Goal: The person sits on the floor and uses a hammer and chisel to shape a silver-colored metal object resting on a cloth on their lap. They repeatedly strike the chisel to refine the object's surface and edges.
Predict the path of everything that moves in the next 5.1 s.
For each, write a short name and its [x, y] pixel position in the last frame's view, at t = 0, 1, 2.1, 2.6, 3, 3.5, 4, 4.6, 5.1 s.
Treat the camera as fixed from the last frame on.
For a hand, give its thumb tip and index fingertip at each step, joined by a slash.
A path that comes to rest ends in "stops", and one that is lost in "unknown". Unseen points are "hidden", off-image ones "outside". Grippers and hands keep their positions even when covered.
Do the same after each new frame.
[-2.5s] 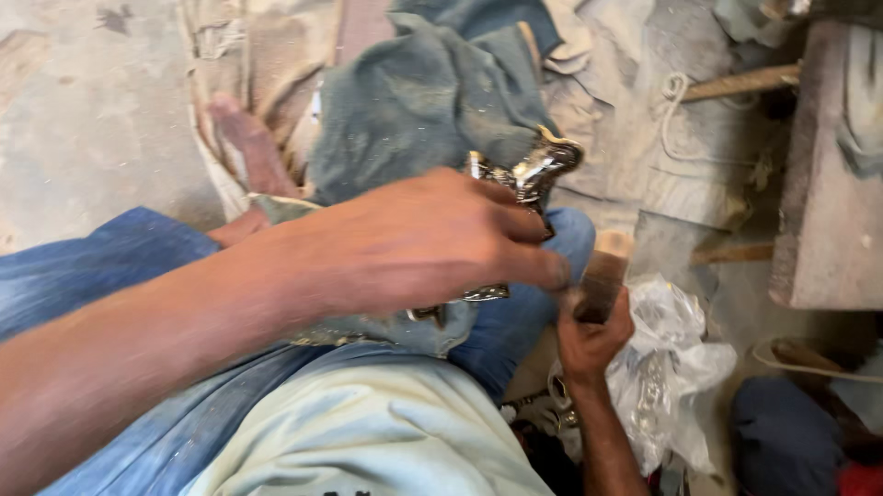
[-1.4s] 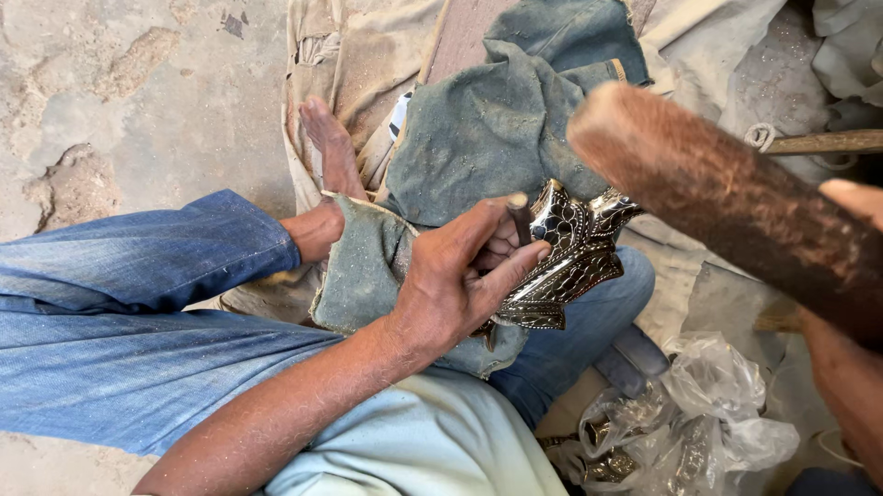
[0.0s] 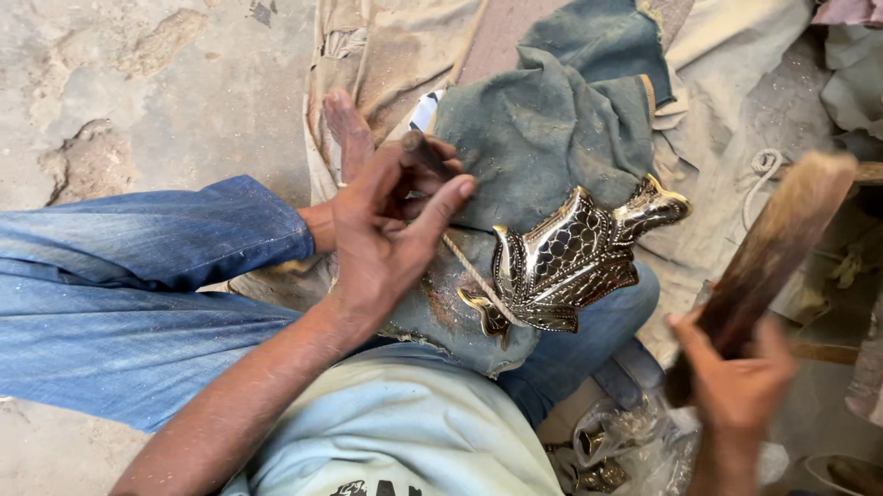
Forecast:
wooden mallet stick: [756, 269] [713, 371] [773, 197] [681, 188] [713, 262] [766, 390] [757, 416] [666, 422] [646, 364]
metal chisel: [430, 161] [591, 252] [543, 224] [554, 231] [562, 246] [614, 296] [621, 320] [612, 350] [642, 233]
left hand: [465, 192]/[448, 161] [568, 284]/[608, 233] [544, 266]/[545, 216] [549, 269]/[551, 215] [552, 276]/[563, 226] [573, 317]/[641, 280] [589, 314]/[642, 305] [608, 328]/[627, 341] [596, 255]/[645, 210]
right hand: [678, 318]/[712, 291] [630, 381]/[685, 340] [765, 298]/[772, 306] [747, 280]/[728, 245] [753, 326]/[754, 300] [679, 396]/[723, 367] [642, 414]/[678, 412] [608, 399]/[641, 408] [592, 373]/[615, 356]

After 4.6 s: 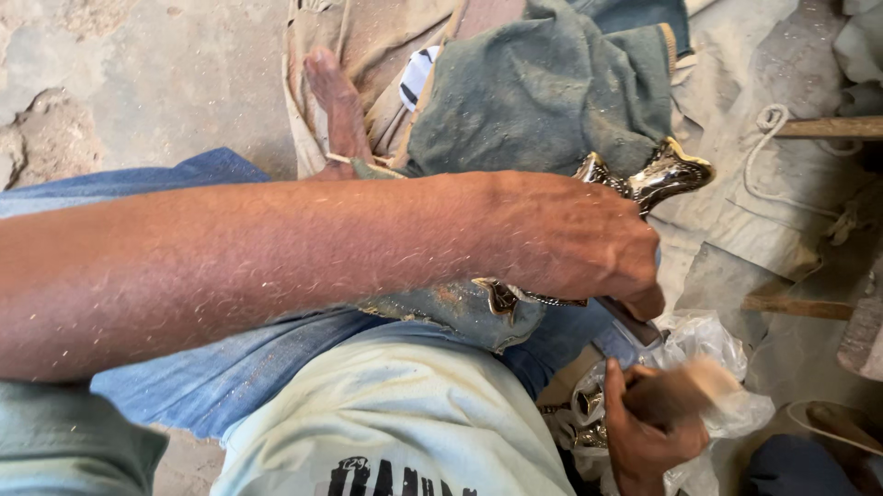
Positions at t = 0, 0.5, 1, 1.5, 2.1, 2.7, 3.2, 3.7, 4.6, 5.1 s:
wooden mallet stick: [673, 394] [652, 336] [739, 345] [809, 362] [851, 333] [793, 287] [766, 383] [708, 368] [746, 402] [732, 441]
metal chisel: [632, 322] [682, 194] [678, 238] [693, 221] [677, 229] [683, 258] [668, 297] [661, 311] [647, 307] [637, 309]
left hand: [629, 299]/[648, 313] [627, 219]/[686, 167] [633, 263]/[714, 208] [654, 251]/[730, 179] [625, 262]/[688, 208] [645, 252]/[706, 238] [652, 292]/[718, 292] [637, 301]/[666, 299] [630, 291]/[652, 290] [618, 292]/[648, 303]
right hand: [614, 371]/[648, 381] [597, 346]/[620, 328] [629, 362]/[667, 334] [713, 358]/[765, 345] [787, 304]/[850, 263] [705, 337]/[737, 311] [657, 344]/[689, 346] [662, 350]/[703, 347] [672, 346]/[700, 349] [687, 357]/[720, 374]

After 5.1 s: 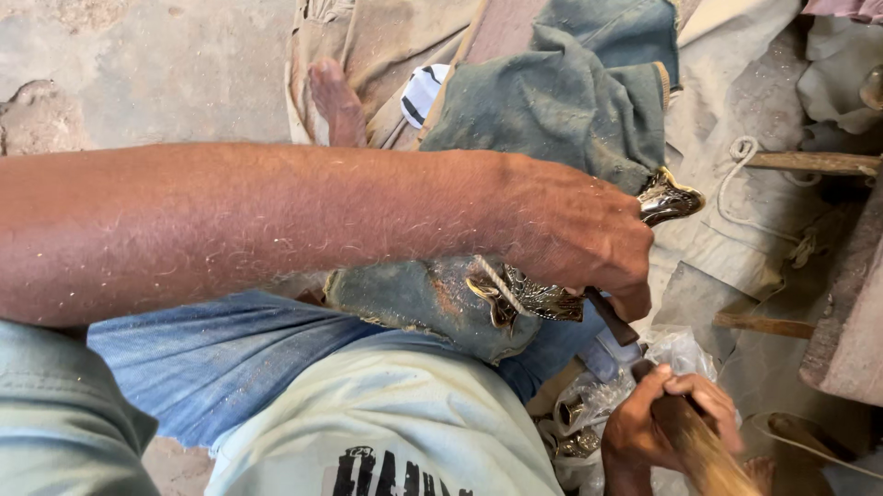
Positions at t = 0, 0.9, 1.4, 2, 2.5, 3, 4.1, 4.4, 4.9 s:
wooden mallet stick: [697, 441] [776, 161] [683, 82] [692, 190] [800, 226] [802, 84] [595, 336] [584, 355] [584, 355]
metal chisel: [611, 317] [520, 179] [531, 180] [552, 190] [541, 154] [537, 163] [434, 186] [508, 149] hidden
grey-green cloth: [552, 117] [552, 117] [552, 117] [552, 117] [552, 117] [552, 117] [552, 117] [552, 117] [574, 142]
left hand: [593, 301]/[621, 311] [542, 213]/[503, 195] [540, 216]/[529, 169] [544, 233]/[544, 182] [542, 197]/[537, 134] [542, 206]/[521, 166] [460, 217]/[448, 195] [482, 152]/[497, 132] [521, 224]/[550, 159]
right hand: [655, 362]/[685, 378] [730, 270]/[778, 230] [745, 220]/[770, 195] [750, 240]/[759, 237] [751, 287]/[749, 308] [773, 188]/[783, 203] [552, 319]/[581, 280] [605, 298]/[615, 262] [669, 307]/[656, 210]

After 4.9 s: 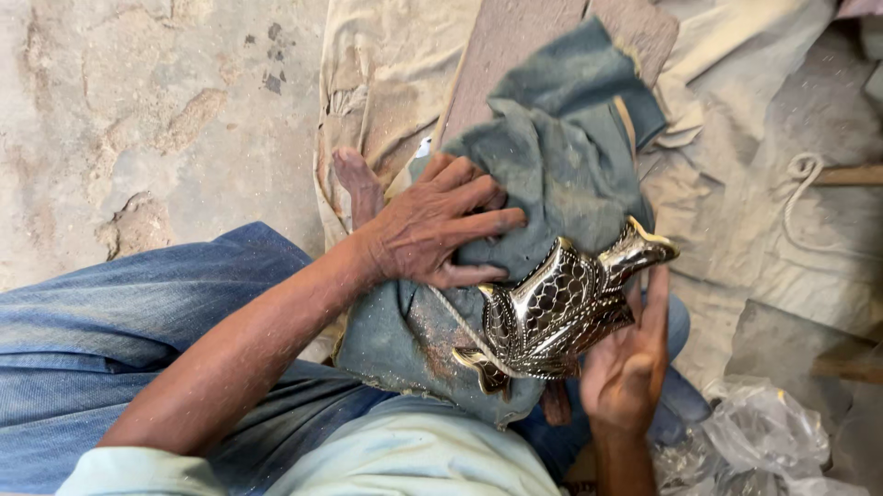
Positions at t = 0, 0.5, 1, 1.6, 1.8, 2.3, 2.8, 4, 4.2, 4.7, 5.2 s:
wooden mallet stick: [556, 402] [556, 402] [556, 402] hidden hidden hidden hidden [712, 358] [684, 360] [702, 419] [716, 391]
metal chisel: hidden hidden hidden hidden hidden hidden [487, 266] [575, 317] [583, 327] [578, 315] [580, 320]
engraved shiny metal figurine: [559, 306] [559, 306] [559, 306] [536, 241] [526, 239] [516, 247] [519, 240] stops
grey-green cloth: [531, 200] [514, 195] [495, 186] stops
left hand: [505, 277]/[523, 215] [516, 192]/[537, 119] [470, 91]/[454, 51] [445, 155]/[426, 100] [456, 305]/[460, 255] [451, 307]/[450, 257] [464, 282]/[486, 255] [552, 332]/[600, 300] [542, 322]/[605, 307] [557, 330]/[606, 298] [545, 341]/[598, 306]
right hand: [648, 352]/[654, 246] [605, 249]/[657, 205] [582, 305]/[634, 273] [532, 298]/[564, 264] [519, 325]/[549, 291] [519, 351]/[537, 317] [543, 319]/[546, 282] [647, 395]/[677, 375] [653, 406]/[678, 374] [663, 410]/[714, 395] [654, 397]/[677, 374]

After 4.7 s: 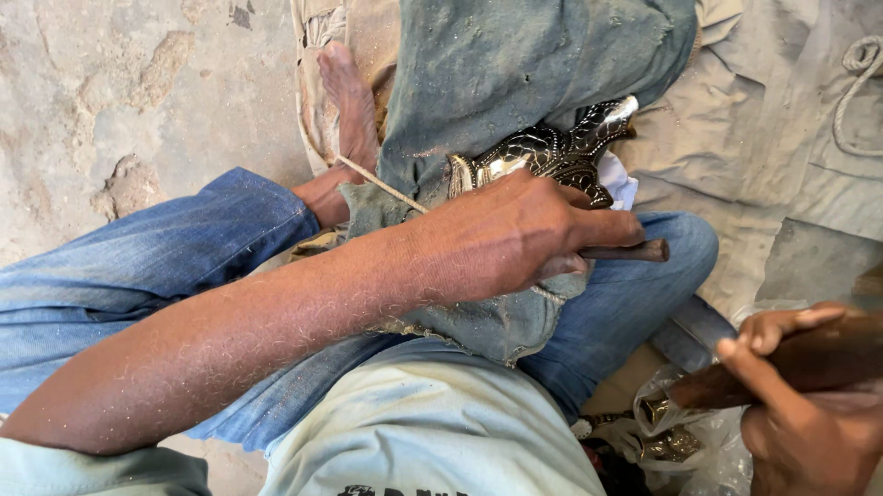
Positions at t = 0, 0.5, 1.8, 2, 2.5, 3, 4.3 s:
wooden mallet stick: [786, 365] [808, 332] [754, 294] [755, 284] [800, 334] [827, 292] [777, 316]
metal chisel: [624, 251] [627, 256] [620, 252] [622, 251] [621, 244] [618, 242] [626, 274]
left hand: [597, 269]/[659, 227] [583, 283]/[649, 237] [585, 279]/[649, 226] [576, 281]/[642, 232] [583, 271]/[642, 221] [568, 272]/[632, 214] [581, 300]/[656, 254]
right hand: [729, 353]/[798, 334] [718, 338]/[749, 311] [722, 332]/[753, 313] [721, 339]/[748, 313] [738, 331]/[773, 307] [722, 312]/[767, 277] [734, 334]/[755, 321]

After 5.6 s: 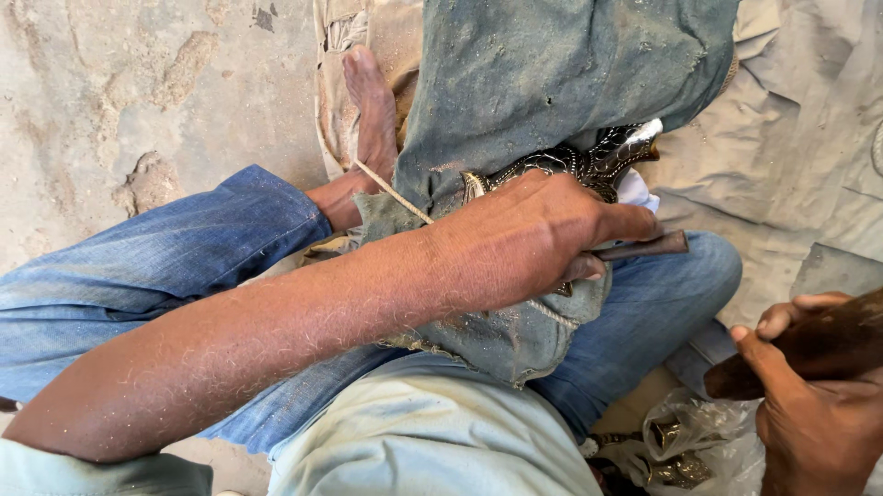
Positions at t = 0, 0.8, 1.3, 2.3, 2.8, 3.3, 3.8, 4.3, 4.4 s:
wooden mallet stick: [807, 344] [813, 305] [788, 270] [821, 300] [771, 266] [857, 266] [871, 269] [871, 347] [782, 268]
left hand: [603, 277]/[656, 220] [605, 280]/[659, 218] [599, 277]/[658, 219] [591, 277]/[650, 219] [602, 279]/[660, 217] [607, 278]/[673, 215] [602, 281]/[669, 217] [605, 292]/[682, 238] [602, 283]/[669, 234]
right hand: [742, 340]/[798, 319] [718, 329]/[744, 290] [708, 330]/[726, 303] [721, 324]/[745, 294] [717, 317]/[740, 293] [733, 324]/[769, 284] [738, 329]/[769, 299] [749, 329]/[803, 297] [750, 337]/[772, 298]

